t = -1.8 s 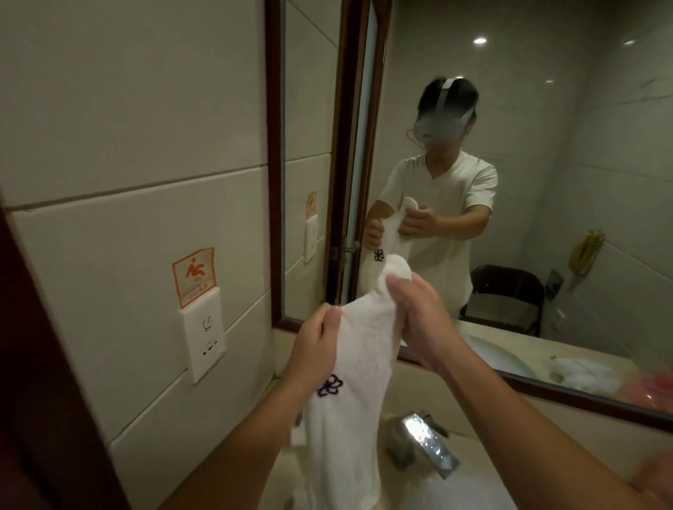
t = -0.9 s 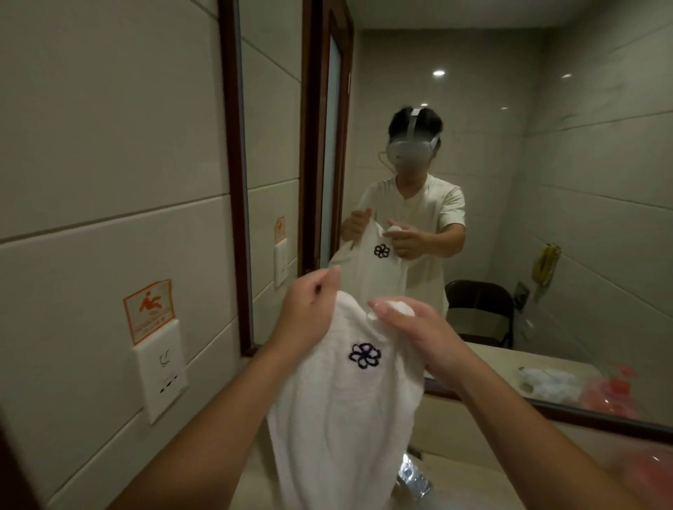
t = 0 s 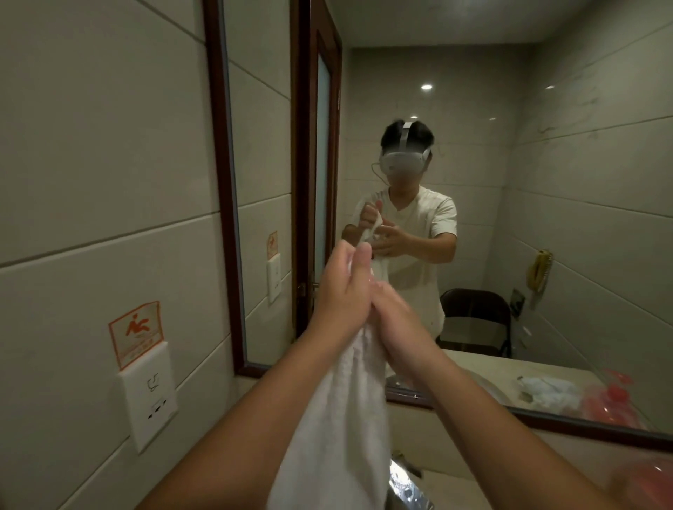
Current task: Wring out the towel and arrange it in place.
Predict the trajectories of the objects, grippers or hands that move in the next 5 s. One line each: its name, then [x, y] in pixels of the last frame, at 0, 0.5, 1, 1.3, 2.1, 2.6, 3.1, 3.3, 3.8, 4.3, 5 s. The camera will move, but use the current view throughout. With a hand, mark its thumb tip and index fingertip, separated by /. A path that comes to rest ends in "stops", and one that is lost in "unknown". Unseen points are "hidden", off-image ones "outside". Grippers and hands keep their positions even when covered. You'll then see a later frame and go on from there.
white towel with purple flower: [339, 421] [333, 380] [331, 399] [336, 411] [313, 434] [337, 437] [341, 429] [353, 438] [379, 397] [355, 459] [435, 437]
left hand: [365, 241]/[365, 269] [373, 336]/[358, 349] [311, 265]/[342, 291] [333, 333]/[341, 345] [314, 320]/[309, 336] [356, 339]/[333, 337] [356, 356]/[339, 309] [385, 344]/[361, 331] [396, 329]/[380, 347] [335, 415]/[328, 428] [422, 377]/[427, 382]
right hand: [361, 268]/[345, 285] [355, 229]/[332, 239] [332, 312]/[320, 315] [328, 316]/[317, 326] [326, 334]/[306, 352] [352, 317]/[337, 343] [356, 338]/[323, 358] [352, 354]/[339, 375] [395, 355]/[354, 378] [387, 420]/[398, 433] [429, 392]/[440, 359]

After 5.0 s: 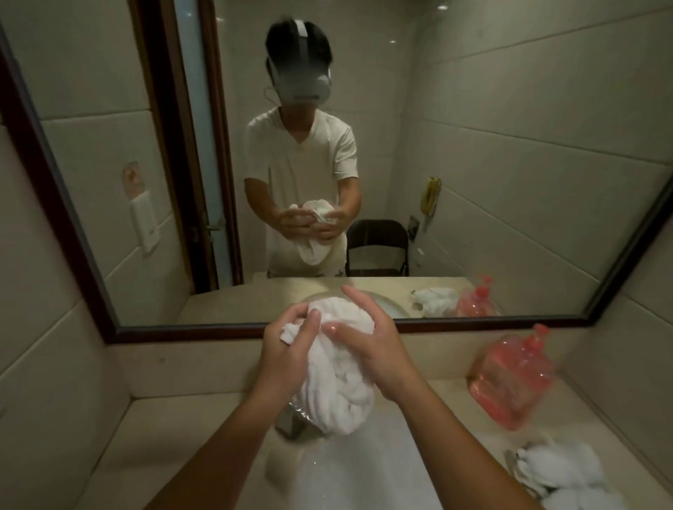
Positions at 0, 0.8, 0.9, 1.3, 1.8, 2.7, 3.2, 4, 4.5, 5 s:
white towel with purple flower: [334, 366] [451, 375] [447, 385] [451, 401] [441, 420] [447, 429] [493, 419] [416, 448] [426, 431] [493, 415]
left hand: [320, 310]/[324, 314] [447, 344]/[428, 343] [441, 354]/[425, 353] [440, 366]/[443, 374] [426, 377]/[416, 362] [450, 394]/[419, 386] [482, 383]/[468, 357] [418, 402]/[418, 407] [429, 388]/[411, 384] [473, 355]/[446, 340]
right hand: [326, 325]/[338, 289] [462, 423]/[436, 362] [458, 446]/[435, 374] [462, 436]/[433, 402] [477, 435]/[427, 443] [445, 474]/[432, 427] [515, 426]/[460, 439] [395, 467]/[407, 452] [405, 482]/[426, 414] [516, 434]/[471, 431]

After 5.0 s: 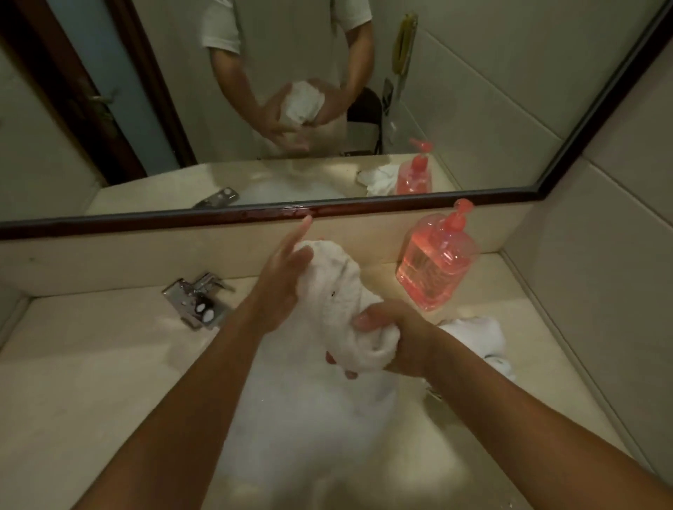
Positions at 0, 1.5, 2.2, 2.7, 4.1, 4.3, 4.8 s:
white towel with purple flower: [342, 307] [302, 328] [315, 324] [311, 342] [318, 324] [312, 326] [320, 344]
left hand: [319, 240]/[323, 223] [290, 268]/[307, 240] [322, 261]/[309, 261] [321, 292]/[316, 283] [315, 275]/[303, 275] [312, 276]/[306, 280] [320, 297]/[322, 304]
right hand: [346, 330]/[316, 325] [304, 336]/[266, 343] [320, 365]/[299, 342] [292, 368]/[306, 345] [314, 351]/[304, 337] [295, 352]/[294, 340] [306, 365]/[311, 348]

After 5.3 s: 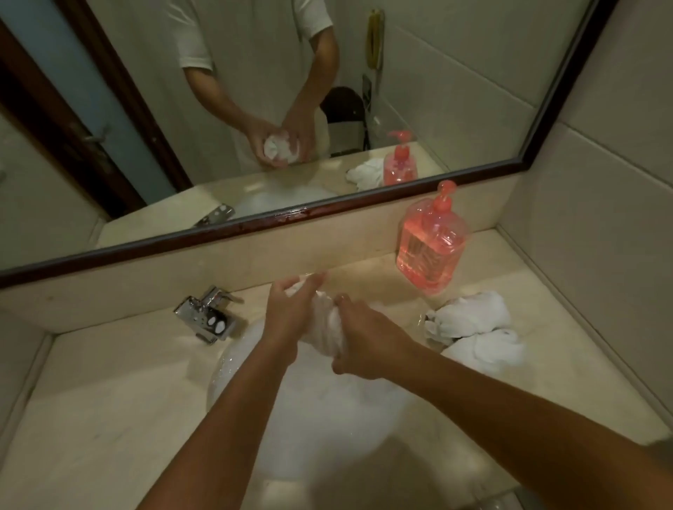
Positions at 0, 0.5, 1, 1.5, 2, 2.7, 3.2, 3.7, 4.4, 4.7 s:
white towel with purple flower: [322, 319] [317, 328] [252, 338] [239, 341] [255, 354] [291, 328] [330, 321] [355, 311] [312, 344] [302, 347]
left hand: [322, 268]/[311, 280] [279, 265]/[309, 246] [232, 274]/[246, 289] [226, 280]/[245, 291] [275, 311]/[247, 311] [293, 277]/[287, 290] [317, 275]/[319, 255] [351, 265]/[326, 266] [313, 305]/[310, 309] [298, 301]/[290, 305]
right hand: [333, 367]/[334, 295] [325, 324]/[284, 350] [255, 345]/[242, 359] [232, 331]/[222, 351] [232, 396]/[245, 372] [260, 376]/[301, 302] [338, 333]/[312, 341] [363, 353]/[349, 329] [292, 380]/[311, 342] [290, 381]/[295, 344]

